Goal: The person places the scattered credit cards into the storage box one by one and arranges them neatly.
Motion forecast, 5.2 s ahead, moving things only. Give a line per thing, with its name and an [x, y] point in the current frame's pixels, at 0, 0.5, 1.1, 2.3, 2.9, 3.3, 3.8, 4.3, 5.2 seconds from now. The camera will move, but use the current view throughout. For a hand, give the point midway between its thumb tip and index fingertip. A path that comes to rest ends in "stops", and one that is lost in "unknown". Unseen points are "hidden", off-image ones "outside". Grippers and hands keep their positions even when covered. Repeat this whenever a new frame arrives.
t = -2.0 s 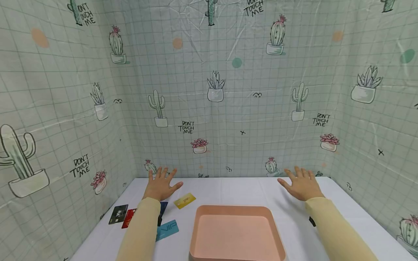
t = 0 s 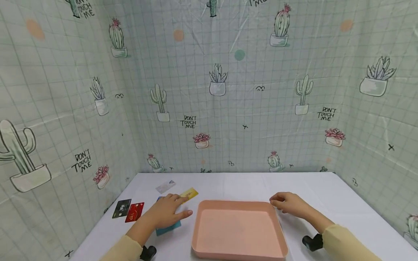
light blue VIP card: [168, 228] [171, 220] [170, 223] [169, 225] [168, 220] [168, 215] [173, 213] [180, 215] [197, 219]
left hand: [192, 203] [184, 217] [180, 224] [169, 225] [167, 213] [167, 208] [172, 204] [179, 205] [196, 208]

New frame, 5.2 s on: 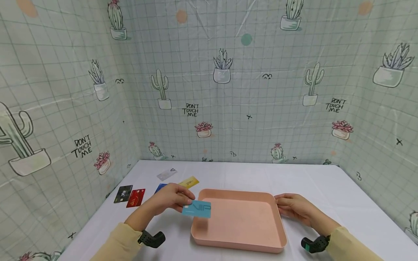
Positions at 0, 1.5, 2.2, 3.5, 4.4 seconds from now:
light blue VIP card: [197, 209] [225, 217] [241, 223] [257, 235] [264, 237]
left hand: [196, 198] [223, 205] [237, 211] [254, 223] [259, 228]

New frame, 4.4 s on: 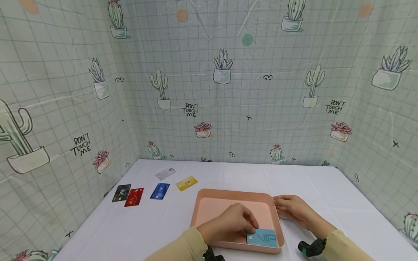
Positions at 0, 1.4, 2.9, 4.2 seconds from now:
left hand: [257, 228] [259, 227] [224, 200] [173, 199]

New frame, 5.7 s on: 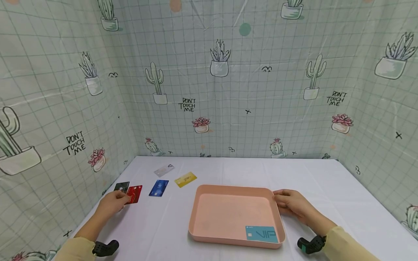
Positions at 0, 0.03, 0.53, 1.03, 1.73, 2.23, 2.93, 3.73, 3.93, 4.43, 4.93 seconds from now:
red VIP card: [134, 194] [134, 194] [134, 194] [133, 194] [134, 195] [135, 194] [140, 189] [158, 186] [164, 186] [178, 188] [188, 190]
left hand: [131, 196] [130, 196] [128, 200] [130, 200] [127, 198] [128, 197] [135, 188] [153, 184] [158, 183] [171, 184] [181, 185]

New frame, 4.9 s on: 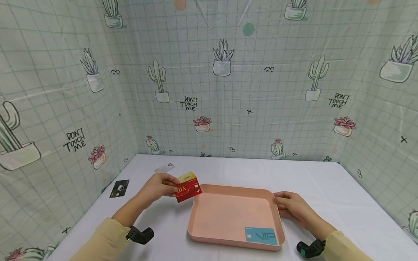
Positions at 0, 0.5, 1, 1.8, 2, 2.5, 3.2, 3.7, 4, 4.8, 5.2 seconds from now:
red VIP card: [187, 190] [198, 191] [214, 199] [230, 211] [233, 214] [239, 217] [250, 217] [255, 218] [257, 219] stops
left hand: [181, 185] [191, 186] [206, 193] [223, 203] [225, 205] [230, 208] [240, 210] [247, 210] [249, 210] stops

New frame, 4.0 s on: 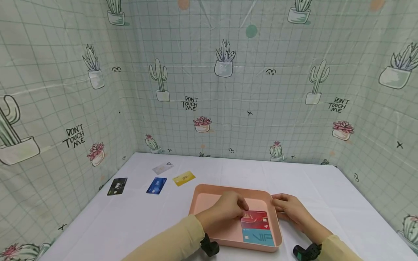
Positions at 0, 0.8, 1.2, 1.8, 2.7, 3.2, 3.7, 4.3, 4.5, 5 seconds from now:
left hand: [248, 211] [249, 211] [249, 211] [246, 204] [219, 183] [207, 179] [194, 177] [177, 177] [172, 178] [161, 181]

